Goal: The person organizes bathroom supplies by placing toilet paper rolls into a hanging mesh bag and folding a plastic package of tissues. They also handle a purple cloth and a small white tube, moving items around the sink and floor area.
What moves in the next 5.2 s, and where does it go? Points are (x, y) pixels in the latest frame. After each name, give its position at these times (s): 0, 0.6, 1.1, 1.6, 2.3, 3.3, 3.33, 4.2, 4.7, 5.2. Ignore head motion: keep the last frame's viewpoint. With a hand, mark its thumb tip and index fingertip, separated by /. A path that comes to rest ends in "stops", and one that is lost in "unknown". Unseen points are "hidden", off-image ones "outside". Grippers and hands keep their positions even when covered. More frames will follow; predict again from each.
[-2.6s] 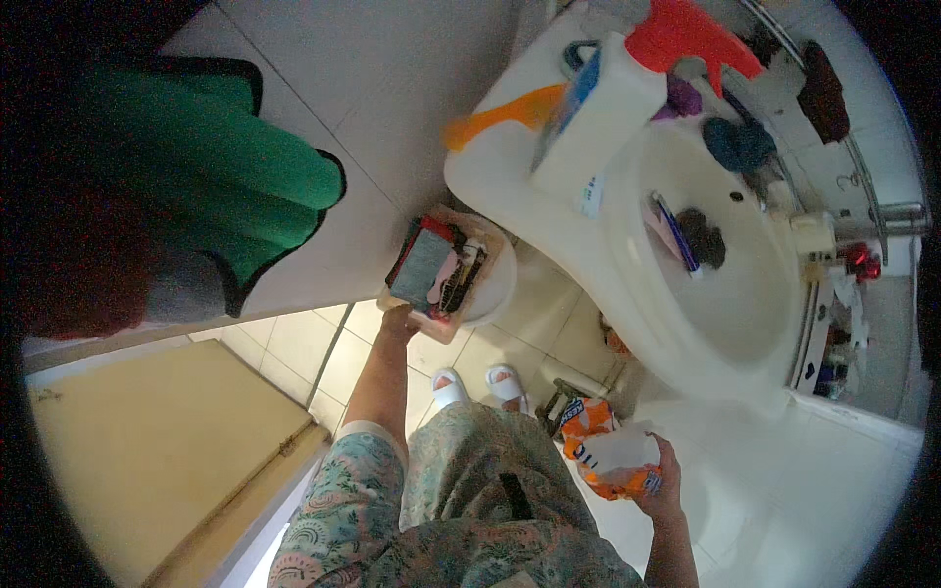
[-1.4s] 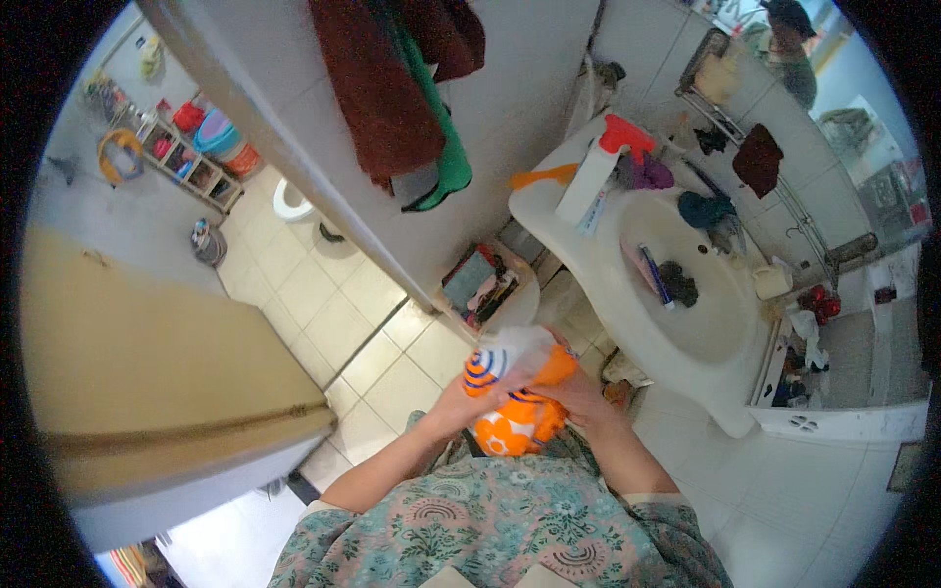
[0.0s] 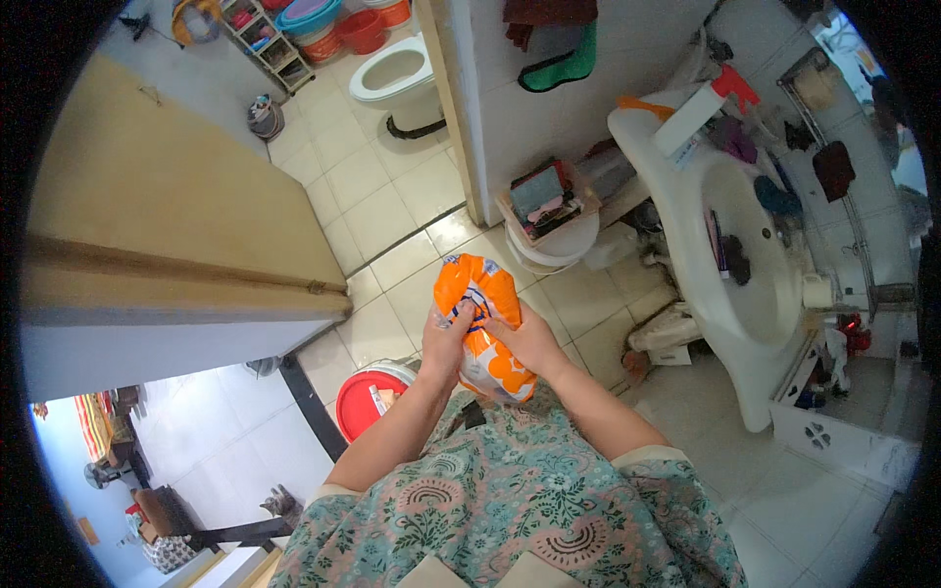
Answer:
orange and white plastic package: (484, 323) (511, 301) (514, 306) (498, 331) (583, 296) (605, 200) (601, 192) (561, 202) (547, 163) (633, 288)
left hand: (468, 302)/(464, 289) (487, 304)/(508, 296) (512, 331)/(459, 265) (487, 342)/(482, 302) (570, 318)/(571, 287) (586, 148)/(585, 147) (583, 143)/(581, 143) (565, 182)/(573, 143) (537, 127)/(533, 118) (645, 250)/(650, 237)
right hand: (487, 326)/(495, 301) (536, 316)/(539, 290) (526, 324)/(536, 296) (498, 353)/(514, 275) (571, 322)/(600, 261) (613, 239)/(653, 181) (606, 238)/(647, 179) (563, 226)/(582, 197) (545, 220)/(623, 177) (638, 311)/(663, 286)

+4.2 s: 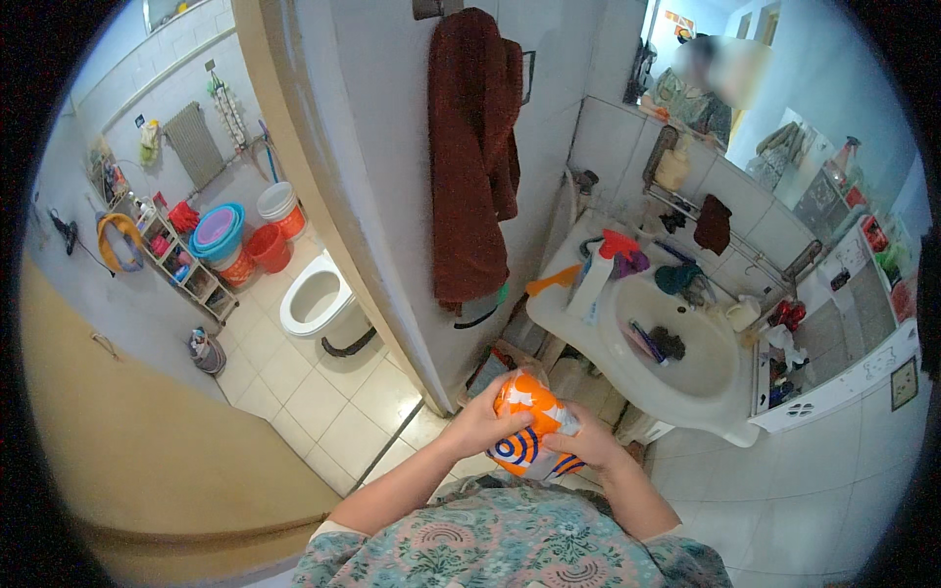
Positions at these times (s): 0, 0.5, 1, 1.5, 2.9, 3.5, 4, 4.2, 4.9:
orange and white plastic package: (532, 426) (513, 408) (604, 452) (708, 472) (369, 461) (290, 370) (298, 294) (286, 274) (324, 200)
left hand: (533, 420)/(521, 376) (496, 386)/(489, 376) (602, 431)/(601, 415) (709, 474)/(710, 443) (373, 485)/(348, 453) (285, 384)/(275, 369) (286, 295)/(289, 284) (274, 276)/(281, 263) (306, 216)/(321, 191)
right hand: (542, 443)/(542, 409) (532, 452)/(565, 384) (615, 463)/(623, 432) (714, 480)/(726, 461) (378, 459)/(374, 420) (292, 370)/(298, 338) (302, 293)/(325, 272) (290, 278)/(316, 256) (327, 201)/(364, 185)

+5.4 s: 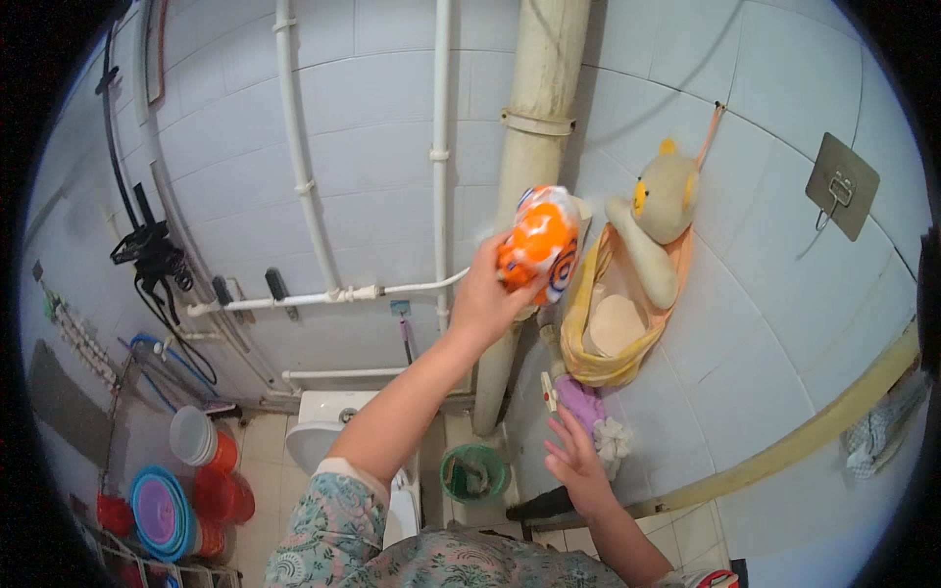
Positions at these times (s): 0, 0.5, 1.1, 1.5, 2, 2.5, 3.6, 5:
orange and white plastic package: (540, 243) (600, 156) (600, 153) (595, 142) (592, 148) (586, 146) (587, 158) (587, 158)
teddy bear toilet paper holder: (629, 275) (629, 275) (629, 275) (629, 275) (629, 275) (629, 275) (649, 274) (626, 288)
left hand: (541, 281)/(510, 235) (595, 179)/(590, 158) (596, 187)/(589, 154) (578, 199)/(591, 169) (586, 207)/(589, 174) (579, 200)/(584, 174) (716, 217)/(713, 127) (563, 498)/(565, 498)
right hand: (547, 461)/(564, 409) (573, 478)/(593, 437) (583, 421)/(595, 374) (597, 200)/(599, 168) (583, 193)/(588, 168) (565, 212)/(569, 184) (651, 418)/(658, 364) (618, 535)/(631, 514)

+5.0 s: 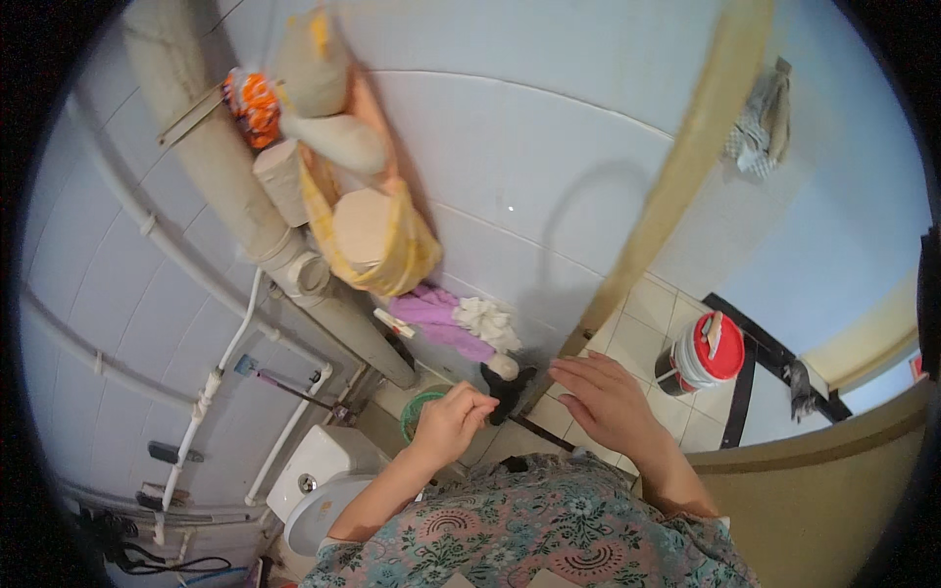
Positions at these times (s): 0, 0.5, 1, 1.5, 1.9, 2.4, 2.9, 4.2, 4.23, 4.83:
white cloth: (487, 322) (487, 322) (473, 336) (628, 411) (672, 352) (704, 276) (647, 222) (608, 199) (610, 202) (629, 239)
left hand: (488, 407)/(490, 405) (579, 375)/(574, 371) (442, 338)/(431, 329) (634, 387)/(630, 384) (661, 333)/(659, 333) (695, 255)/(692, 254) (622, 223)/(612, 224) (613, 205)/(598, 197) (614, 211)/(601, 203) (628, 242)/(623, 243)
right hand: (567, 398)/(559, 372) (678, 388)/(672, 373) (680, 389)/(672, 373) (633, 422)/(614, 399) (684, 336)/(671, 335) (715, 269)/(701, 279) (664, 198)/(651, 201) (600, 190)/(593, 208) (602, 188)/(593, 204) (474, 154)/(466, 151)

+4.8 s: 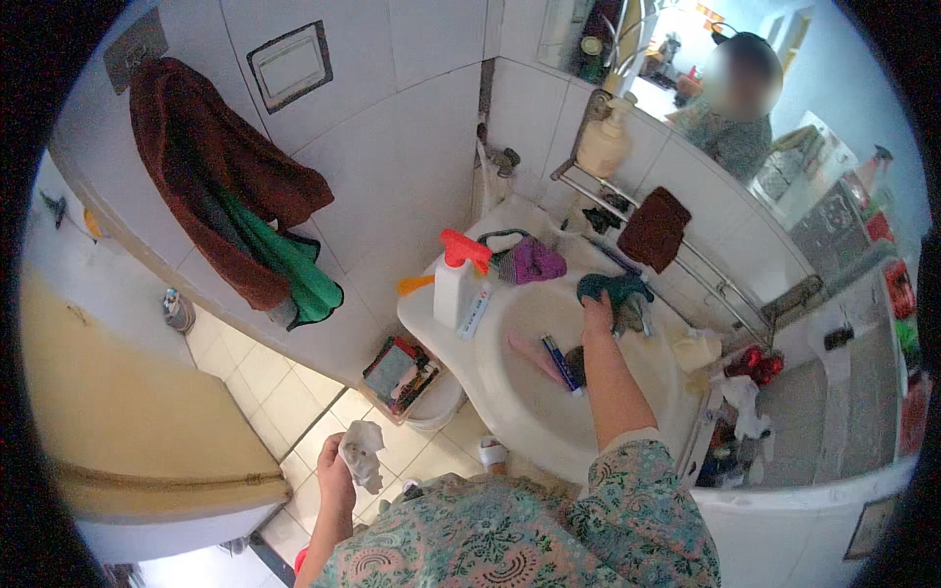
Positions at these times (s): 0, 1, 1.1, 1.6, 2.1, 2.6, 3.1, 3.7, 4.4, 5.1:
white cloth: (362, 453) (372, 467) (372, 467) (386, 465) (364, 465) (452, 432) (470, 399) (363, 427) (334, 474) (341, 502)
purple bath mitt with striped cuff: (534, 262) (530, 261) (534, 259) (498, 369) (379, 421) (490, 390) (503, 357) (417, 351) (348, 421) (311, 460)
teal bath mitt: (610, 290) (545, 299) (551, 286) (550, 382) (450, 379) (608, 376) (614, 365) (571, 280) stops
left hand: (348, 442)/(352, 436) (359, 461)/(361, 456) (358, 461)/(360, 456) (388, 446)/(387, 401) (360, 428)/(375, 401) (473, 393)/(484, 378) (492, 366)/(502, 350) (441, 423)/(432, 386) (304, 428)/(314, 409) (292, 468)/(310, 446)
right hand: (583, 297)/(600, 292) (565, 283)/(559, 262) (576, 275)/(574, 256) (566, 335)/(540, 310) (470, 340)/(451, 330) (631, 369)/(619, 352) (641, 353)/(634, 338) (445, 362)/(428, 367) (369, 406)/(358, 404) (327, 452)/(321, 442)

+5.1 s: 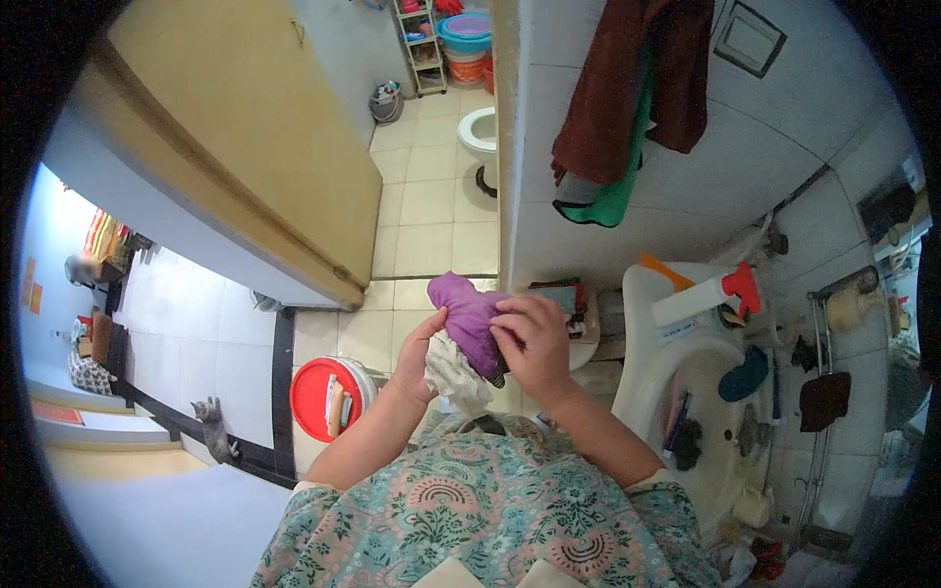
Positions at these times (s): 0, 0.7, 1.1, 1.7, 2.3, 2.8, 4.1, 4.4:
white cloth: (454, 373) (437, 371) (417, 388) (385, 366) (358, 297) (376, 234) hidden hidden
purple bath mitt with striped cuff: (469, 319) (457, 316) (485, 329) (442, 309) (409, 269) (431, 219) (446, 132) (459, 110)
left hand: (441, 309)/(476, 307) (418, 305)/(452, 300) (433, 345)/(433, 337) (390, 334)/(393, 328) (364, 265)/(369, 248) (395, 197)/(403, 197) (403, 142)/(404, 143) (428, 124)/(448, 99)
right hand: (502, 329)/(507, 316) (503, 330)/(482, 328) (491, 313)/(495, 324) (465, 295)/(451, 294) (453, 246)/(428, 245) (456, 184)/(442, 191) (468, 128)/(464, 125) (482, 110)/(477, 110)

